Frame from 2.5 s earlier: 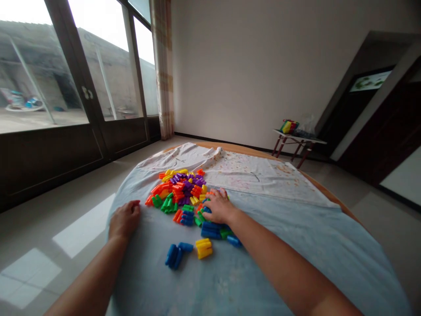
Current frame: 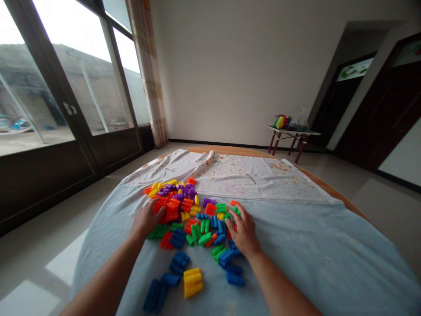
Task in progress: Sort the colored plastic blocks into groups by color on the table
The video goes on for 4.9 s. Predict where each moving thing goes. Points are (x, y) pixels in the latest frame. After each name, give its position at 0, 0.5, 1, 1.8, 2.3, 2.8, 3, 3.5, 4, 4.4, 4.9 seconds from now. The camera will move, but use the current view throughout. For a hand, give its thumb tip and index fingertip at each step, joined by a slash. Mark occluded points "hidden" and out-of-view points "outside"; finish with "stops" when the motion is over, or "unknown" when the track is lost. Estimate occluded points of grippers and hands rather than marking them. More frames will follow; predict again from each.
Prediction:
pile of colored plastic blocks: (184, 218) (193, 222) (189, 220) (192, 224) (196, 225) (194, 228) (189, 230) (198, 220) (191, 234) (192, 239) (197, 237)
left hand: (164, 206)/(160, 199) (198, 202)/(200, 199) (168, 185)/(161, 186) (191, 182)/(192, 183) (179, 186)/(177, 184) (187, 197)/(190, 201) (156, 198)/(158, 195) (140, 210)/(139, 202) stops
right hand: (228, 220)/(229, 211) (227, 220)/(228, 212) (227, 220)/(228, 212) (227, 220)/(228, 211) (227, 219)/(228, 210) (230, 218)/(230, 210) (228, 213)/(226, 203) (135, 224)/(141, 207) (169, 210)/(177, 209) (172, 191)/(171, 185) (198, 195)/(199, 198)

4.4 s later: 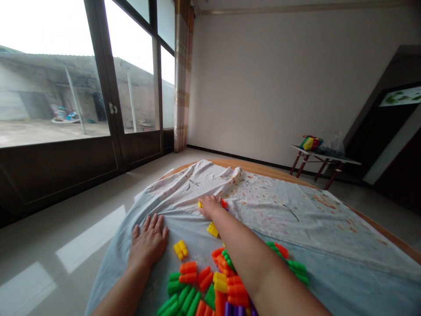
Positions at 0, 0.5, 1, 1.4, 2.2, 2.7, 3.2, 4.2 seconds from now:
pile of colored plastic blocks: (220, 281) (231, 284) (227, 285) (234, 307) (252, 310) (255, 300) (265, 308) (261, 292)
yellow plastic block: (181, 250) (181, 250) (179, 244) (233, 240) hidden hidden hidden hidden
orange plastic block: (224, 205) (229, 209) (235, 213) (235, 213) (235, 213) (244, 218) hidden hidden
right hand: (200, 209)/(200, 201) (234, 224)/(234, 226) (174, 255)/(176, 241) (235, 249)/(234, 241) (220, 240)/(220, 234) (242, 227)/(236, 216) (295, 251)/(287, 242) (249, 226)/(247, 224)

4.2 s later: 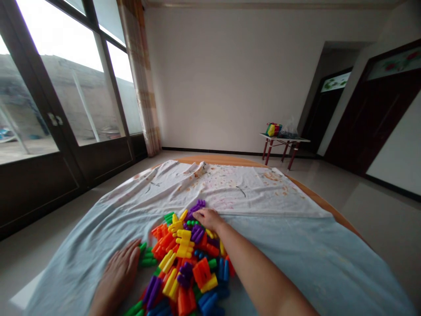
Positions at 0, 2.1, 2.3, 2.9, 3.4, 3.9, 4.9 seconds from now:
pile of colored plastic blocks: (184, 259) (176, 277) (176, 277) (176, 277) (176, 277) (176, 277) (169, 275)
right hand: (195, 212)/(196, 212) (322, 260)/(333, 250) (321, 263)/(332, 253) (307, 276)/(312, 260) (248, 256)/(255, 240) (248, 263)/(252, 248) (248, 263)/(250, 248)

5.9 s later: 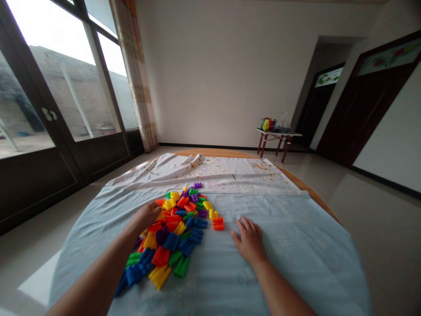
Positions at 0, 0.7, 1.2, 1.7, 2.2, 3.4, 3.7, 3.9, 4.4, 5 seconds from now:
pile of colored plastic blocks: (169, 230) (171, 225) (165, 229) (166, 226) (161, 229) (165, 227) (161, 226) (158, 226) (158, 230) (159, 234)
purple plastic block: (197, 185) (197, 185) (197, 185) (197, 185) (197, 185) (197, 183) (179, 194) hidden hidden hidden
right hand: (235, 232)/(237, 221) (235, 231)/(237, 221) (235, 231)/(237, 221) (235, 231)/(237, 221) (235, 232)/(236, 222) (191, 184)/(194, 183) (174, 190)/(177, 195) (170, 191)/(170, 195) (184, 195)/(183, 199) (211, 183)/(216, 180)

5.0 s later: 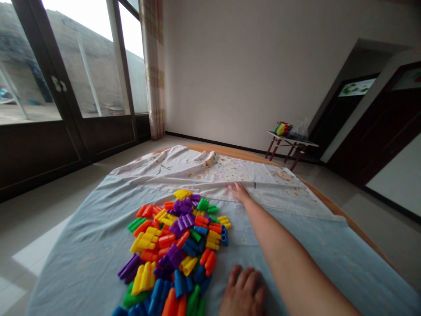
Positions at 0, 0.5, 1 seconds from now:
left hand: (266, 308)/(265, 289) (268, 314)/(271, 291) (266, 313)/(274, 292)
right hand: (230, 188)/(233, 185) (271, 230)/(275, 221) (308, 252)/(309, 241)

